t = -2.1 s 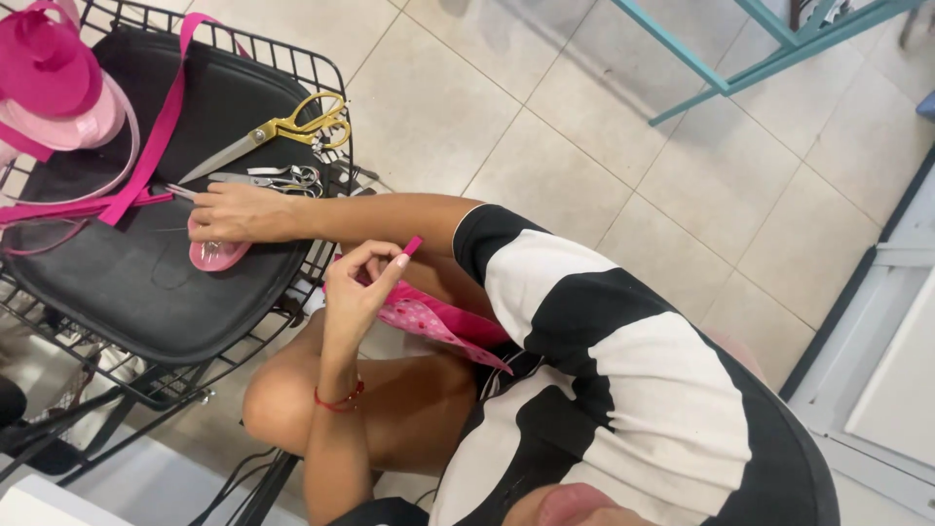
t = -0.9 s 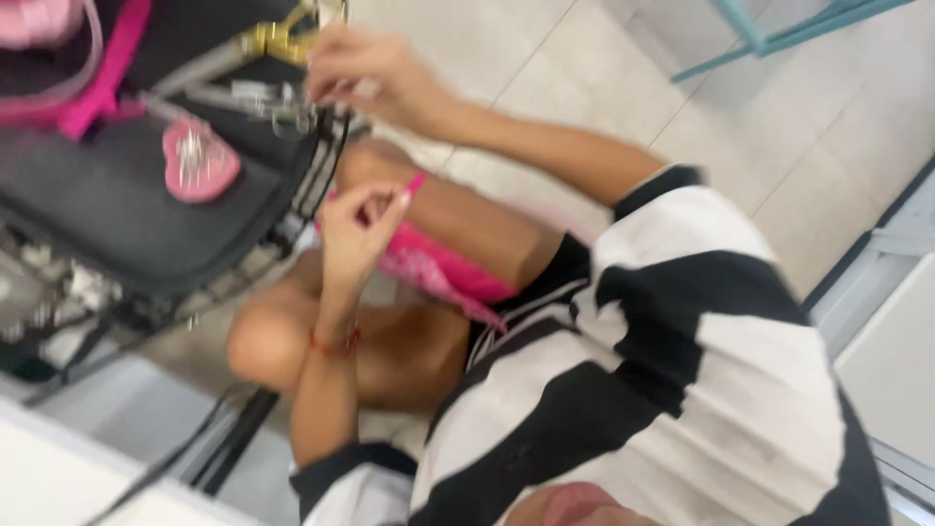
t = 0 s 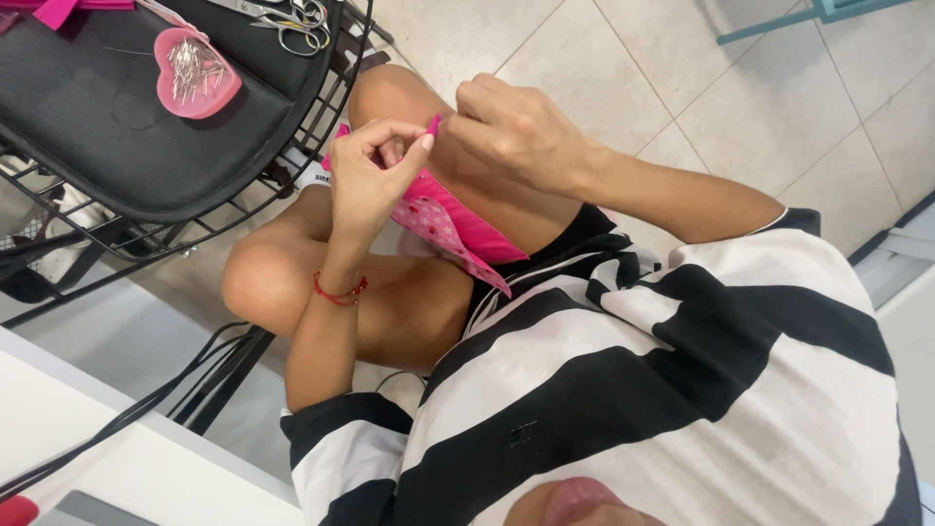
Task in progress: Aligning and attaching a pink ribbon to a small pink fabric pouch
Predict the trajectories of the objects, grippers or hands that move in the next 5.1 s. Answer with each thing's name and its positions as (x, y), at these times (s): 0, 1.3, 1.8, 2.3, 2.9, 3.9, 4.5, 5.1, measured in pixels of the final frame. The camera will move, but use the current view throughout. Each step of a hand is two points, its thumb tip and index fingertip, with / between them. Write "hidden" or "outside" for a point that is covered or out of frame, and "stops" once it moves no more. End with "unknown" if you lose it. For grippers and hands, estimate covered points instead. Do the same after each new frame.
pink fabric pouch with ribbon: (435, 212) (444, 221) (460, 208) (453, 205) (452, 202) (443, 209) stops
left hand: (428, 136)/(429, 146) (432, 145)/(431, 134) (437, 139)/(438, 134) (417, 132)/(419, 130) (419, 129)/(419, 129) (408, 135)/(407, 131) stops
right hand: (458, 112)/(469, 128) (450, 124)/(450, 121) (450, 111)/(444, 119) (429, 119)/(427, 119) (425, 113)/(419, 113) (415, 121)/(410, 117) (419, 115)/(410, 114) (412, 118)/(408, 119)

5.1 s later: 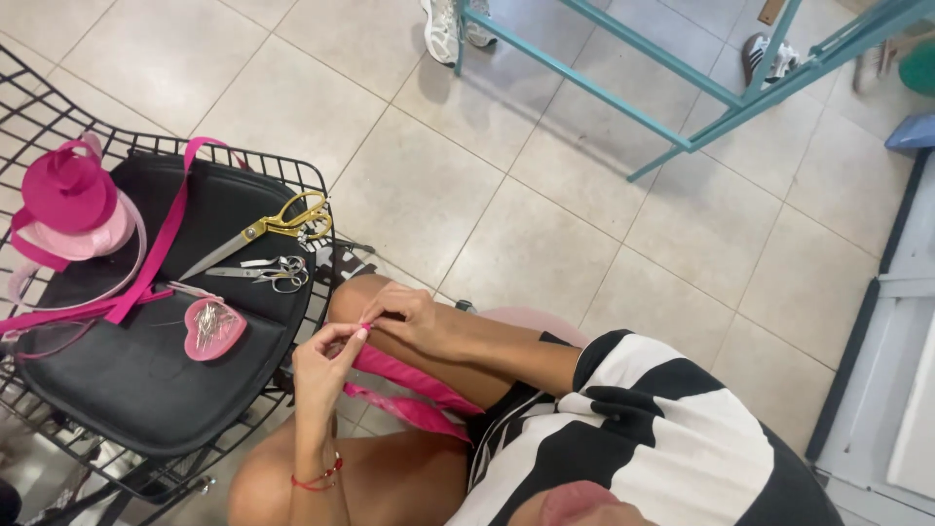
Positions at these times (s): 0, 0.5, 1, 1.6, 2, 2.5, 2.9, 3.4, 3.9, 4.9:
right hand: (362, 322)/(360, 324) (366, 319)/(363, 322) (366, 321)/(363, 321) (364, 324)/(361, 325) (366, 321)/(363, 324) (369, 322)/(364, 324) (366, 321)/(360, 321) (380, 339)/(382, 334) stops

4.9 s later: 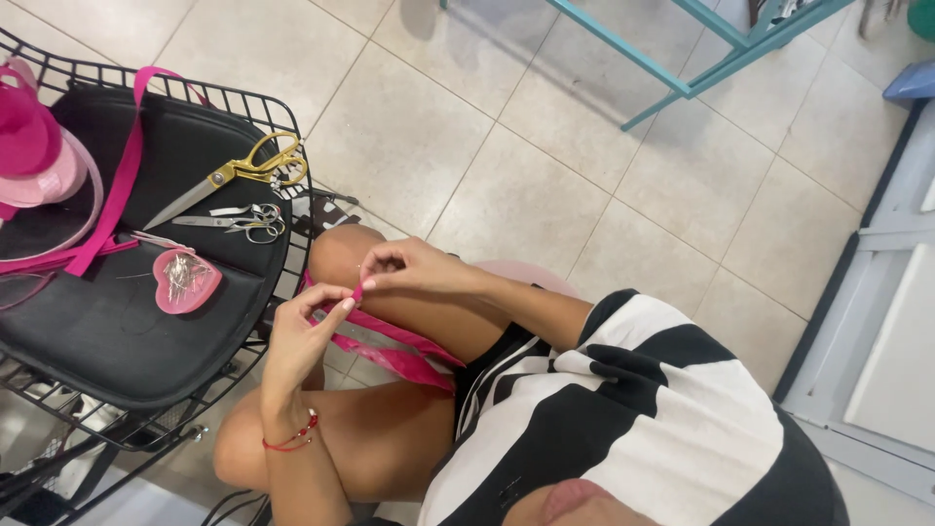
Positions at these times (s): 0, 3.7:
left hand: (351, 302)/(358, 297) (315, 484)/(325, 508)
right hand: (361, 293)/(358, 284) (457, 334)/(465, 335)

